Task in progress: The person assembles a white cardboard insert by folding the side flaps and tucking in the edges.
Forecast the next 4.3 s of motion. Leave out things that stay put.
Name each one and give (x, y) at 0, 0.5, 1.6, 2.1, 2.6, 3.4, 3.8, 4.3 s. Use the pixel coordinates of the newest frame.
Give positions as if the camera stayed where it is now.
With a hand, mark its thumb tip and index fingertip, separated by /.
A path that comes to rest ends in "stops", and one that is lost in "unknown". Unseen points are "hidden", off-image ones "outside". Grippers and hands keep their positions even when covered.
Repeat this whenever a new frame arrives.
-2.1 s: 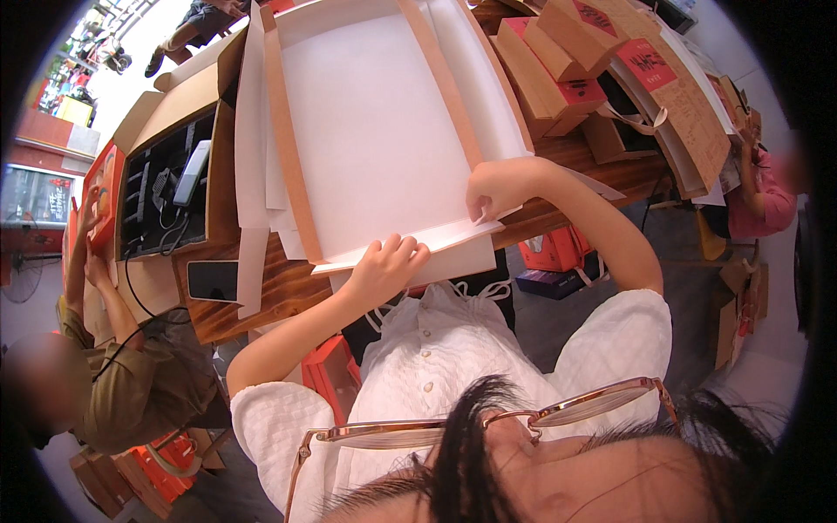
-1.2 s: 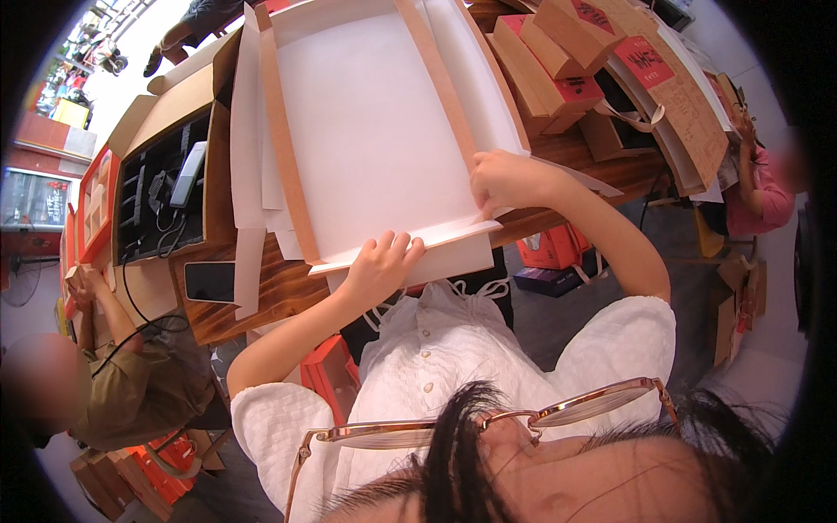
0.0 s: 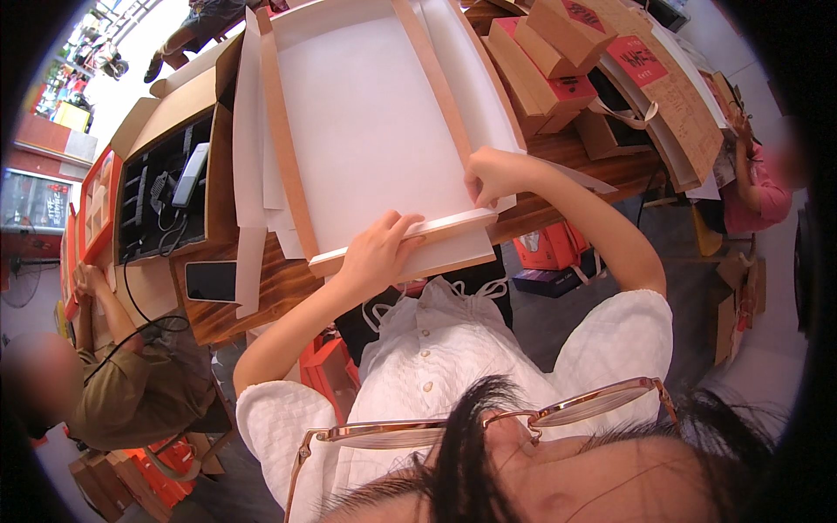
left hand: (419, 239)/(419, 220) (409, 231)/(414, 225) (419, 250)/(422, 233) (413, 231)/(415, 219) (409, 220)/(407, 220) (359, 233)/(336, 245) (361, 241)/(343, 253) (369, 256)/(343, 249)
right hand: (482, 207)/(483, 203) (476, 205)/(482, 204) (480, 234)/(473, 220) (477, 222)/(464, 206) (431, 209)/(449, 208) (430, 209)/(456, 209) (431, 217)/(461, 213) (440, 224)/(464, 203)

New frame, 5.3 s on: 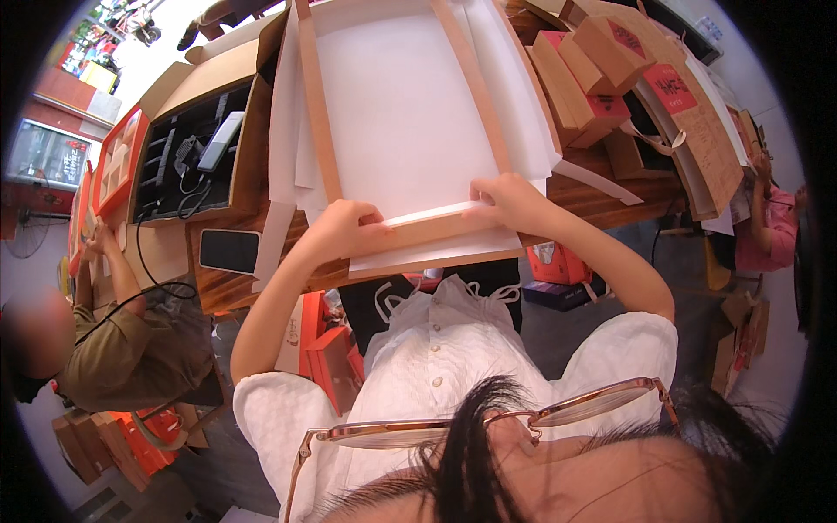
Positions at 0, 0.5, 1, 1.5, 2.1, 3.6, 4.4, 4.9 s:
white cardboard insert with brown edges: (402, 122) (402, 122) (402, 121) (402, 121) (404, 121) (406, 136) stops
left hand: (385, 228)/(376, 228) (387, 215)/(378, 222) (393, 211)/(379, 223) (414, 222)/(386, 229) (421, 234)/(410, 213) (397, 257)/(381, 250) (385, 272)/(384, 274) (385, 271)/(383, 272)
right hand: (464, 215)/(484, 205) (458, 202)/(477, 204) (455, 201)/(473, 207) (447, 200)/(480, 211) (465, 233)/(483, 209) (489, 237)/(497, 220) (504, 247)/(506, 233) (534, 231)/(523, 221)

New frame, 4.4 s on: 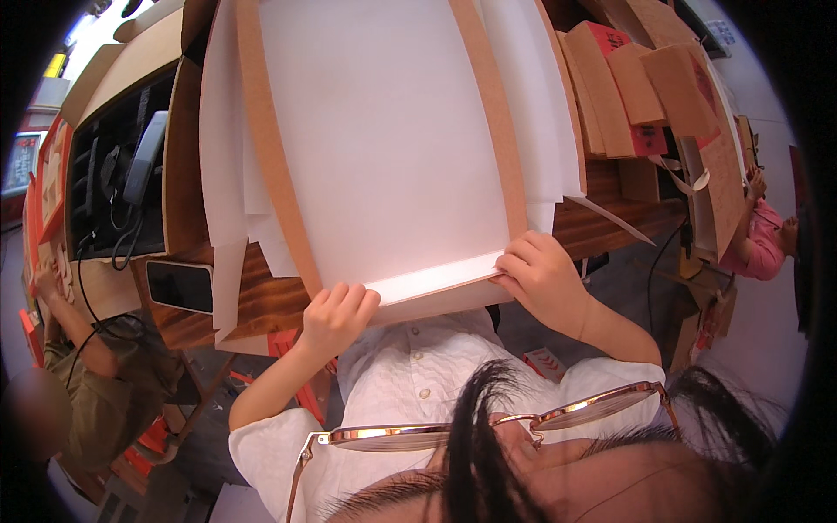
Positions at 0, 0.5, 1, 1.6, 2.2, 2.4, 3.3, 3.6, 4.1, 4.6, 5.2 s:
white cardboard insert with brown edges: (379, 144) (380, 140) (385, 137) (383, 137) (382, 145) (383, 140) (389, 140) (392, 138) (389, 140) (390, 128) (389, 122)
left hand: (359, 300)/(359, 306) (359, 299)/(358, 303) (361, 299)/(357, 302) (375, 293)/(361, 292) (364, 323)/(351, 308) (362, 316)/(347, 303) (330, 284)/(338, 277) (336, 286)/(343, 274) (352, 306)/(351, 286) (345, 285)/(338, 272) (350, 274)/(351, 256)
right hand: (497, 282)/(503, 269) (535, 270)/(523, 256) (523, 260)/(519, 252) (511, 254)/(511, 249) (508, 256)/(507, 250) (509, 255)/(506, 251) (500, 252)/(499, 242) (497, 259)/(500, 252) (494, 277)/(503, 266) (492, 255)/(498, 238) (478, 247)/(483, 231)

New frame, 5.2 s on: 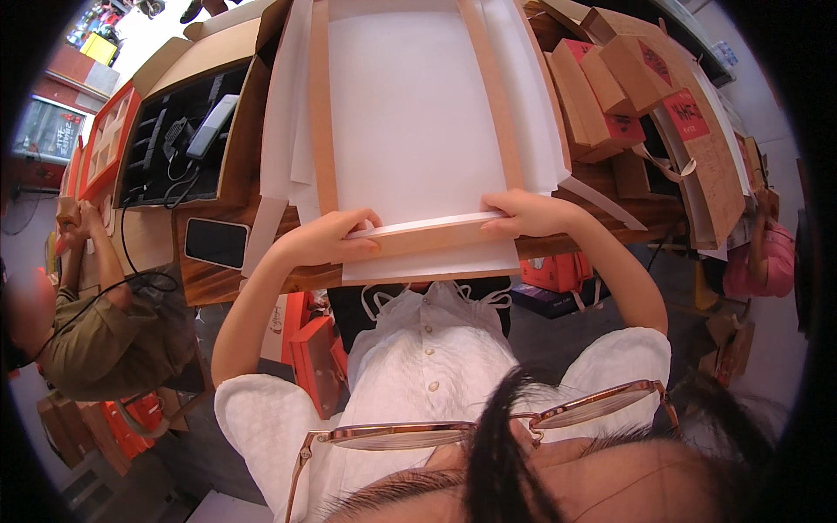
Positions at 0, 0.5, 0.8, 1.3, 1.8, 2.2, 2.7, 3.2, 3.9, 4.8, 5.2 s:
left hand: (371, 245)/(374, 234) (379, 234)/(373, 239) (386, 235)/(370, 241) (390, 230)/(373, 239) (392, 221)/(379, 217) (303, 457)/(343, 458) (376, 471)/(398, 434) (402, 509)/(433, 439) (295, 254)/(303, 257) (325, 252)/(339, 243) (343, 251)/(355, 245)
right hand: (485, 228)/(490, 220) (470, 215)/(488, 223) (468, 219)/(490, 222) (466, 216)/(490, 222) (440, 242)/(465, 223) (440, 243)/(469, 223) (450, 232)/(468, 212) (467, 247)/(483, 227) (425, 247)/(417, 229) (425, 285)/(419, 279) (427, 282)/(420, 275)

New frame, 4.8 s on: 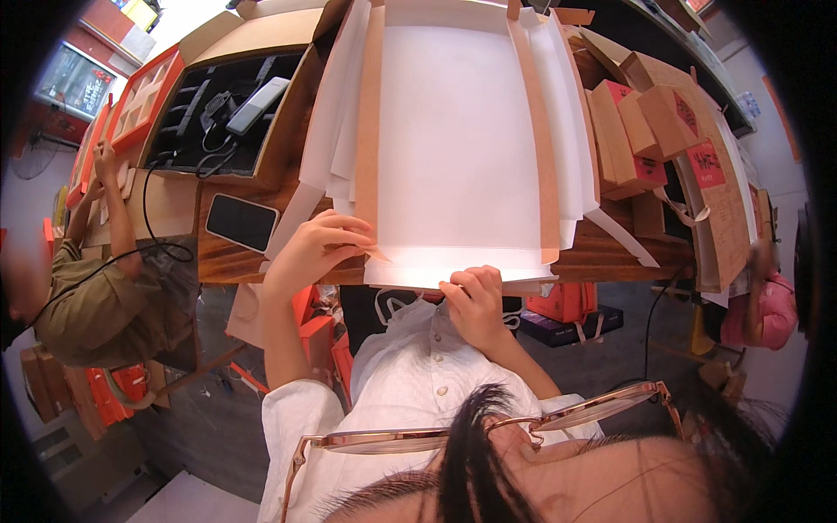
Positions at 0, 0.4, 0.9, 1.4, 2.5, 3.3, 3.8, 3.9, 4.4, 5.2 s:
left hand: (356, 247)/(371, 241) (373, 250)/(385, 246) (378, 248)/(382, 247) (366, 256)/(380, 251) (378, 252)/(380, 249) (381, 265)/(387, 249) (369, 219)/(374, 212) (370, 219)/(375, 211) (357, 234)/(359, 222) (368, 234)/(369, 221)
right hand: (448, 295)/(444, 287) (449, 292)/(445, 284) (455, 281)/(449, 270) (454, 280)/(451, 267) (471, 277)/(471, 267) (514, 260)/(516, 252) (566, 232)/(564, 218) (555, 235)/(551, 221) (548, 246)/(544, 235) (547, 238)/(548, 218)

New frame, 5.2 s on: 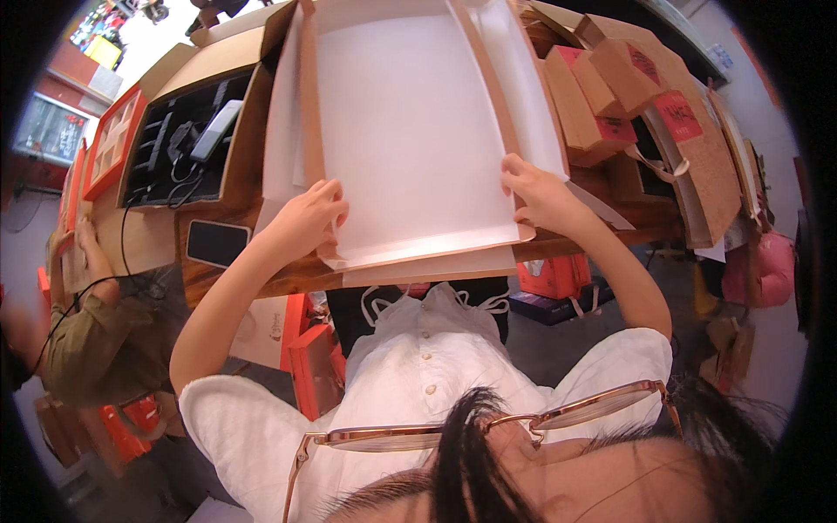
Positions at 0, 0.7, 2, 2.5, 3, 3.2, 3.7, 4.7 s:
left hand: (337, 238)/(335, 226) (318, 259)/(332, 248) (342, 251)/(345, 246) (346, 250)/(349, 247) (337, 265)/(364, 241) (345, 265)/(364, 240) (368, 272)/(363, 247) (362, 258)/(358, 249)
right hand: (519, 216)/(516, 195) (522, 215)/(526, 213) (504, 226)/(508, 218) (506, 224)/(509, 225) (506, 223)/(496, 217) (503, 229)/(495, 218) (495, 249)/(495, 223) (494, 237)/(499, 236)

